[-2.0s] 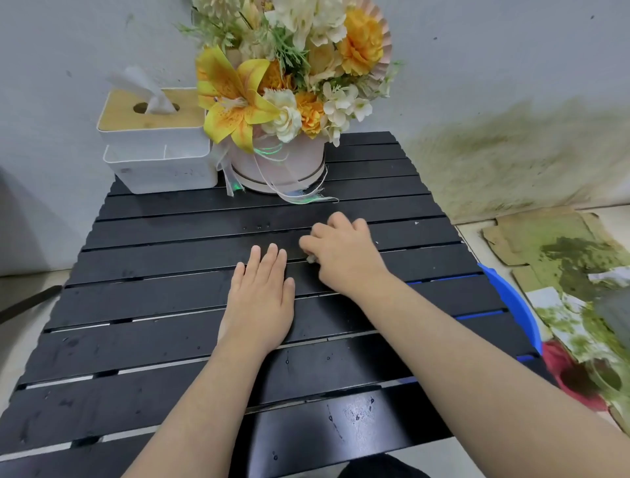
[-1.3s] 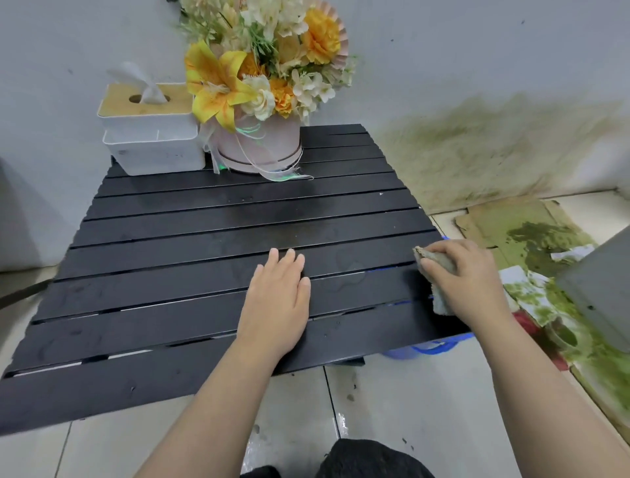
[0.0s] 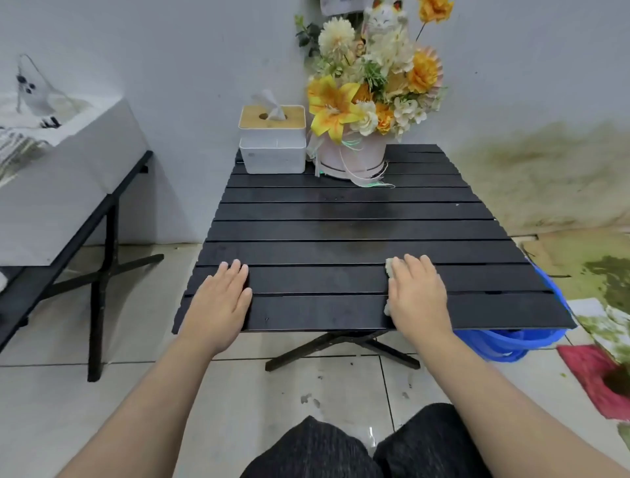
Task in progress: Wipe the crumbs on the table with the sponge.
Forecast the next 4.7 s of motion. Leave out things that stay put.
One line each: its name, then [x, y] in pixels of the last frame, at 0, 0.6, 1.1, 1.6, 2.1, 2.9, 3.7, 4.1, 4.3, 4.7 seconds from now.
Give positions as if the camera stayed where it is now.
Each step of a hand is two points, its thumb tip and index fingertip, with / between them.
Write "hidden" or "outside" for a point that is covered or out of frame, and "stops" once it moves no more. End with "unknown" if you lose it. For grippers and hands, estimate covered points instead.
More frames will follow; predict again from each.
gray-green sponge: [391, 279] [354, 276] [319, 276] [327, 255] [326, 234] [397, 226] [440, 232] [412, 211] [383, 199] [382, 194]
left hand: [246, 285]/[244, 262] [228, 280]/[232, 257] [208, 292]/[210, 264] [211, 271]/[212, 250] [239, 240]/[237, 221] [287, 234]/[287, 218] [368, 238]/[364, 219] [350, 210]/[344, 195] stops
right hand: [398, 277]/[395, 271] [356, 281]/[353, 266] [318, 292]/[321, 266] [327, 282]/[324, 254] [321, 253]/[320, 227] [388, 231]/[394, 214] [441, 234]/[434, 213] [410, 210]/[417, 201] [379, 215]/[375, 196] [381, 203]/[381, 199]

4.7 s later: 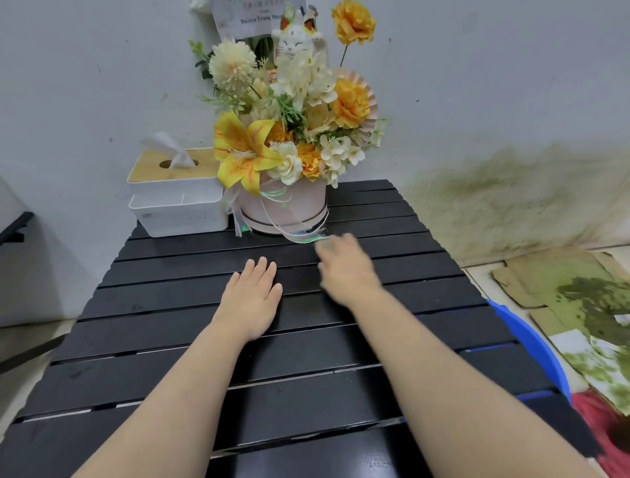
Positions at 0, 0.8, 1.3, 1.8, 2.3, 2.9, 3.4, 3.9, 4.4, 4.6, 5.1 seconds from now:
gray-green sponge: [324, 251] [289, 258] [168, 262] [153, 284] [99, 353] [125, 477] [255, 473] [403, 414] [461, 371] [430, 302] [373, 236]
left hand: [276, 281]/[272, 257] [175, 291]/[174, 267] [61, 374]/[78, 324] [81, 362]/[81, 324] outside outside/[8, 435] [179, 443]/[184, 392] [221, 419]/[226, 379] [340, 378]/[333, 336] [324, 320]/[313, 289] [337, 242]/[328, 222]
right hand: [322, 264]/[323, 256] [286, 270]/[282, 242] [161, 268]/[160, 258] [149, 290]/[137, 272] [96, 359]/[79, 333] outside/[123, 462] outside/[245, 456] [417, 430]/[389, 397] [468, 388]/[438, 356] [422, 308]/[416, 279] [365, 246]/[366, 234]

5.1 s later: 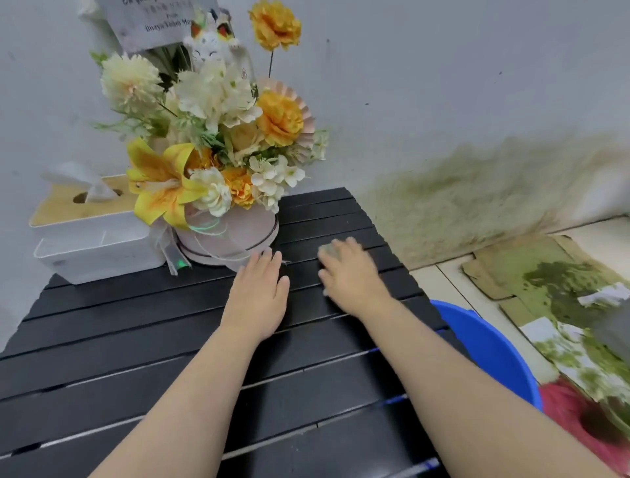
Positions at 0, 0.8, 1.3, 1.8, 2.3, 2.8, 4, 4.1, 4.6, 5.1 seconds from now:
gray-green sponge: [329, 256] [296, 205] [348, 257] [375, 289] [318, 304] [222, 304] outside [171, 389] [249, 388] [241, 434]
left hand: [286, 272]/[277, 248] [289, 271]/[280, 247] [285, 273]/[280, 250] [267, 358]/[265, 312] [167, 400]/[178, 344] [63, 436]/[89, 371] outside outside outside outside
right hand: [320, 269]/[322, 253] [292, 220]/[289, 200] [353, 264]/[338, 245] [376, 298]/[360, 274] [321, 311]/[306, 288] [221, 319]/[214, 298] outside [167, 405]/[154, 374] [243, 400]/[240, 362] [244, 472]/[241, 437]

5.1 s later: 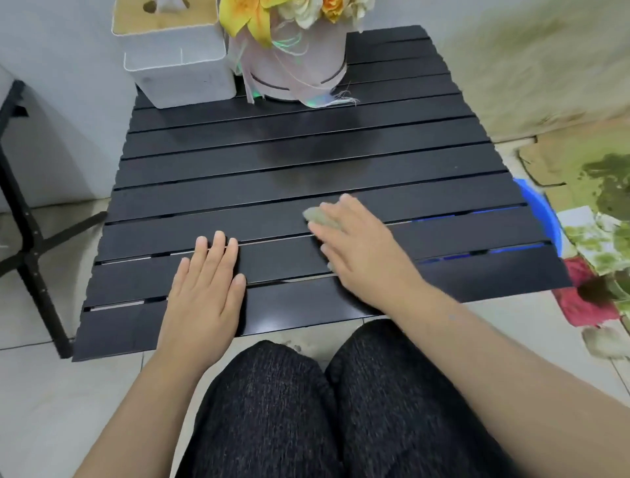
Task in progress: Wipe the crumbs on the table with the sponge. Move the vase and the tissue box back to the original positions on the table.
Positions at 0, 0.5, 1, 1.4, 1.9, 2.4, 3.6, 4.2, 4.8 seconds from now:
gray-green sponge: [323, 223] [403, 238] [403, 245] [529, 202] [521, 202] [504, 221] hidden hidden hidden
pink vase of yellow and white flowers: [294, 25] [294, 25] [294, 25] [294, 25] [294, 25] [294, 25] outside outside outside
left hand: [236, 277]/[231, 237] [322, 268]/[311, 229] [323, 270]/[311, 229] [370, 255]/[353, 219] [421, 238]/[403, 205] [422, 233]/[409, 197] outside outside outside
right hand: [328, 243]/[321, 227] [401, 262]/[399, 221] [394, 264]/[386, 245] [514, 220]/[500, 204] [508, 226]/[497, 196] [486, 225]/[481, 196] outside outside outside

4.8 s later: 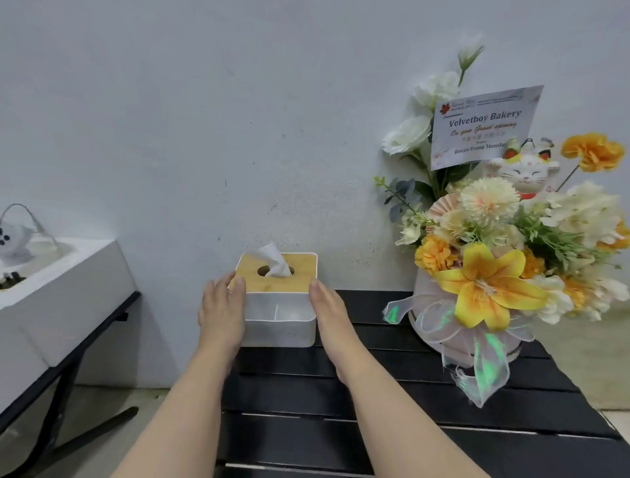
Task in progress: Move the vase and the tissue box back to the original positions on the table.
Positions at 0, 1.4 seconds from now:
white tissue box with wooden lid: [277, 299] [549, 408]
left hand: [237, 279]/[236, 268] [601, 426]/[531, 379]
right hand: [308, 278]/[304, 272] outside/[629, 391]

